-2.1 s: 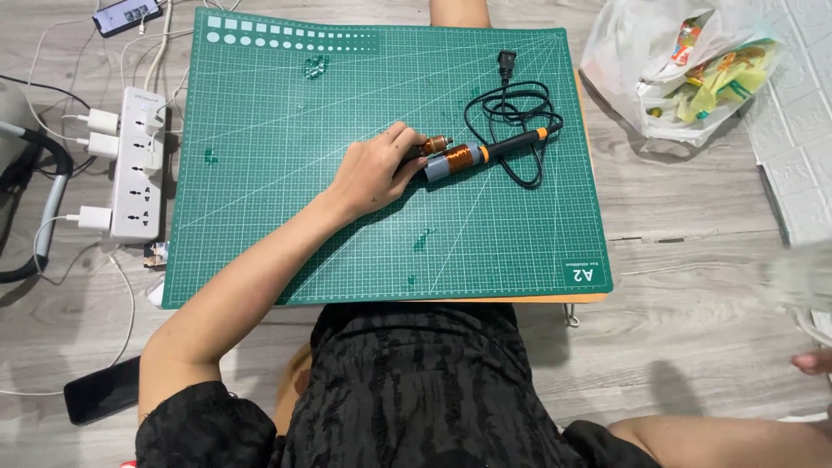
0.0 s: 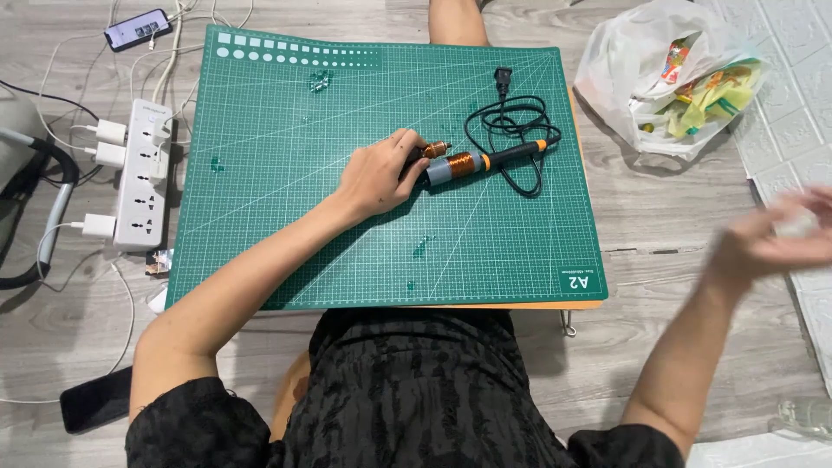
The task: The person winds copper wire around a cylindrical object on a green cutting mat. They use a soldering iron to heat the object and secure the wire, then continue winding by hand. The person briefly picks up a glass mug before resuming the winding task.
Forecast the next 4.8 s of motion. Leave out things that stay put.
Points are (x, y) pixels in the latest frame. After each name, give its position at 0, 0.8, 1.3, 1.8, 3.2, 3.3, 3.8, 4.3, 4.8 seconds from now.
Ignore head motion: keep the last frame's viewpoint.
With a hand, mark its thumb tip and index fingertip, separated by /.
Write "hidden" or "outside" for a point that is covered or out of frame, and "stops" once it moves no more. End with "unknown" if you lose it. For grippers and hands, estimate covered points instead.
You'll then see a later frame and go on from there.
copper-wound motor armature: (428, 152) (434, 144) (441, 149) (434, 143) (433, 142) (433, 142) (423, 131) (423, 132) (435, 153)
left hand: (424, 158)/(417, 146) (432, 151)/(429, 137) (436, 158)/(434, 141) (432, 154)/(428, 135) (431, 153)/(428, 137) (431, 154)/(427, 137) (424, 143)/(416, 127) (426, 143)/(416, 129) (435, 166)/(432, 146)
right hand: (766, 191)/(796, 179) (444, 157)/(447, 121) (457, 157)/(464, 116) (454, 159)/(455, 125) (455, 159)/(455, 125) (457, 158)/(458, 121) (447, 167)/(438, 157) (449, 172)/(433, 178) (457, 163)/(449, 170)

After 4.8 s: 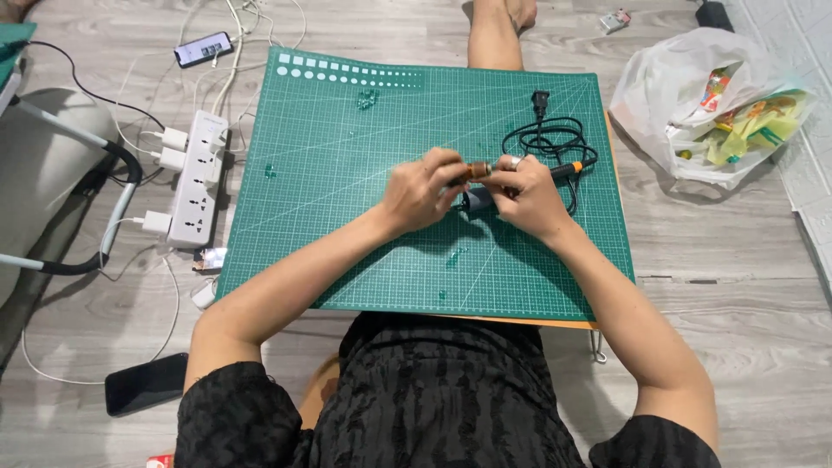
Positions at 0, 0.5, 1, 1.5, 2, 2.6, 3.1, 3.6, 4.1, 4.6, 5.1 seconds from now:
copper-wound motor armature: (469, 172) (488, 205) (489, 206) (476, 186) (462, 159) (466, 162) (461, 157) (472, 172) (484, 191) (484, 189) (481, 185)
left hand: (469, 184)/(466, 165) (482, 214)/(488, 200) (481, 205)/(487, 206) (472, 183)/(475, 179) (461, 167)/(461, 146) (463, 171)/(464, 148) (462, 167)/(456, 146) (471, 181)/(473, 160) (481, 197)/(488, 182) (479, 188)/(485, 185) (474, 182)/(481, 183)
right hand: (490, 182)/(481, 189) (489, 173)/(483, 171) (494, 169)/(493, 171) (487, 172)/(488, 175) (476, 185)/(472, 186) (479, 180)/(471, 184) (479, 182)/(471, 188) (491, 175)/(485, 171) stops

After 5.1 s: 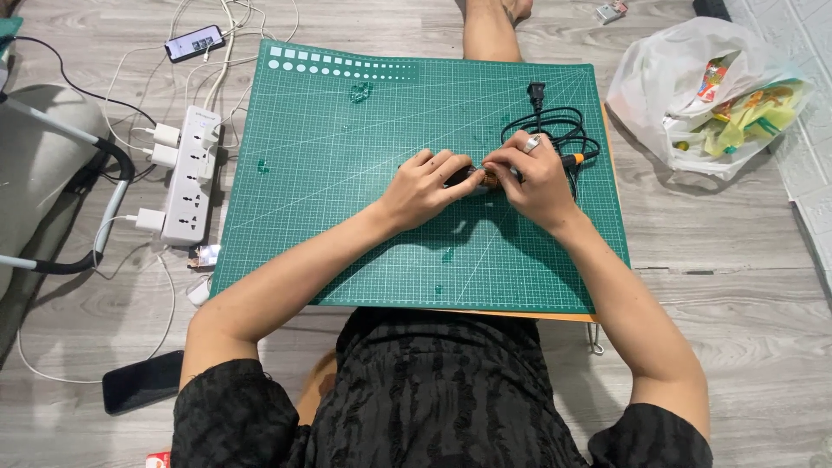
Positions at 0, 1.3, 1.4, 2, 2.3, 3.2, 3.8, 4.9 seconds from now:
copper-wound motor armature: (478, 177) (472, 176) (472, 176) (470, 173) (470, 172) (455, 150) (470, 165) (473, 175)
left hand: (472, 173)/(479, 174) (471, 171)/(475, 169) (471, 171)/(476, 170) (469, 169)/(474, 167) (470, 170)/(476, 164) (455, 158)/(453, 138) (469, 175)/(471, 150) (473, 184)/(479, 160)
right hand: (485, 159)/(490, 162) (483, 160)/(486, 162) (483, 160)/(486, 162) (484, 160)/(486, 162) (483, 160)/(487, 163) (476, 174)/(473, 170) (484, 167)/(481, 173) (488, 174)/(481, 168)

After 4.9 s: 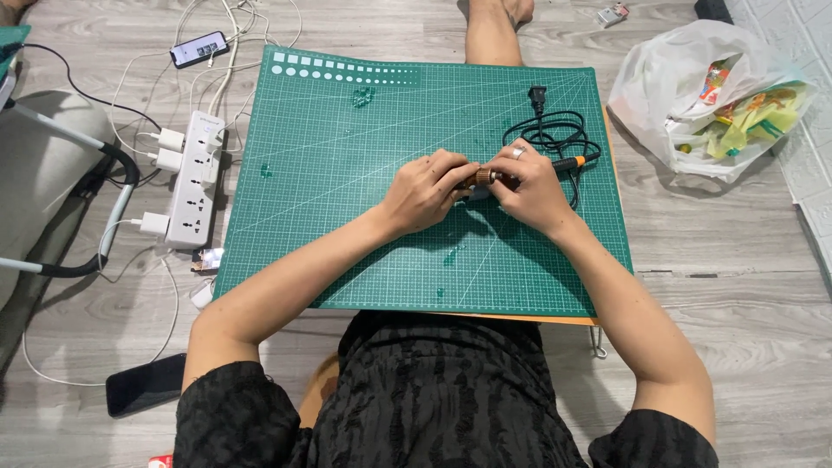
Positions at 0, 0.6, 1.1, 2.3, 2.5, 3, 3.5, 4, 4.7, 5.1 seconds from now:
copper-wound motor armature: (474, 178) (474, 178) (482, 190) (489, 214) (490, 214) (490, 213) (488, 203) (472, 168) (469, 170) (476, 177)
left hand: (474, 187)/(480, 163) (473, 189)/(482, 163) (479, 201)/(492, 181) (482, 211)/(496, 210) (482, 211)/(496, 210) (482, 209)/(497, 210) (483, 209)/(494, 199) (471, 177)/(473, 156) (469, 180)/(472, 153) (475, 186)/(490, 159)

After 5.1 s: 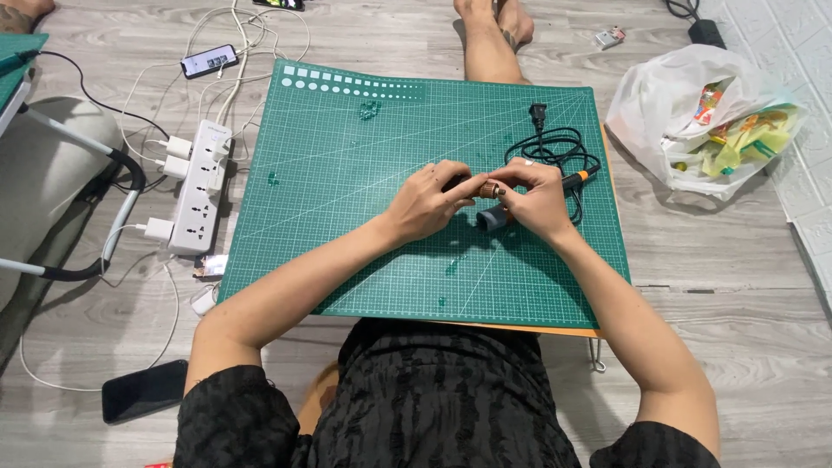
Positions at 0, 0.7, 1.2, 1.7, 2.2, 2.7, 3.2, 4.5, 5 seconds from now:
copper-wound motor armature: (477, 189) (484, 196) (466, 171) (477, 188) (484, 202) (488, 206) (474, 190) stops
left hand: (476, 197)/(490, 172) (482, 201)/(490, 177) (465, 179)/(469, 159) (476, 197)/(482, 175) (482, 211)/(496, 191) (483, 212)/(494, 198) (475, 189)/(475, 185) (479, 195)/(488, 177) (477, 191)/(478, 182)
right hand: (488, 183)/(485, 177) (491, 174)/(494, 172) (476, 186)/(469, 186) (489, 184)/(479, 179) (488, 179)/(484, 178) stops

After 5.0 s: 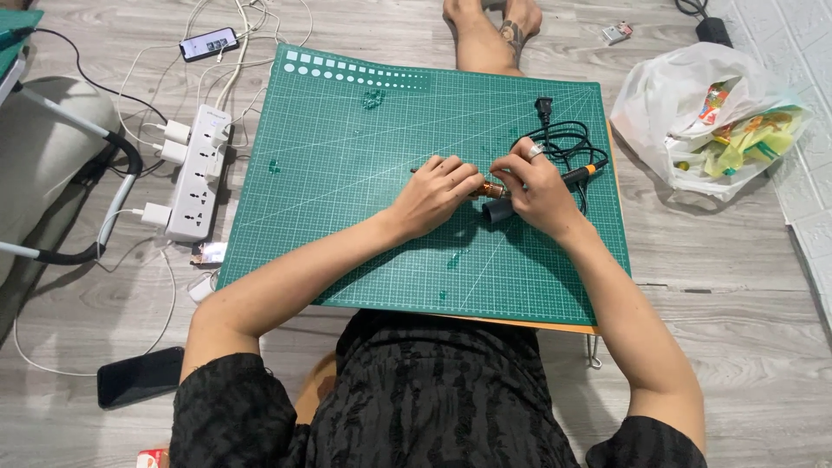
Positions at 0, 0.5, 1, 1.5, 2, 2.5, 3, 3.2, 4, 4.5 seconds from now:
copper-wound motor armature: (481, 189) (469, 180) (473, 173) (474, 177) (488, 194) (475, 186) (471, 165) (473, 169) (486, 189) (487, 195)
left hand: (483, 185)/(485, 177) (478, 177)/(479, 167) (478, 176)/(476, 160) (480, 186)/(485, 161) (483, 193)/(494, 187) (481, 183)/(486, 174) (472, 174)/(473, 155) (473, 178)/(474, 158) (484, 191)/(490, 183) (487, 196)/(489, 195)
right hand: (495, 168)/(494, 172) (482, 175)/(487, 178) (478, 182)/(481, 182) (494, 179)/(487, 177) (495, 167)/(498, 168) (489, 172)/(494, 177) (491, 177)/(483, 183) (492, 178)/(487, 186) (493, 168)/(493, 169) (494, 169)/(497, 171)

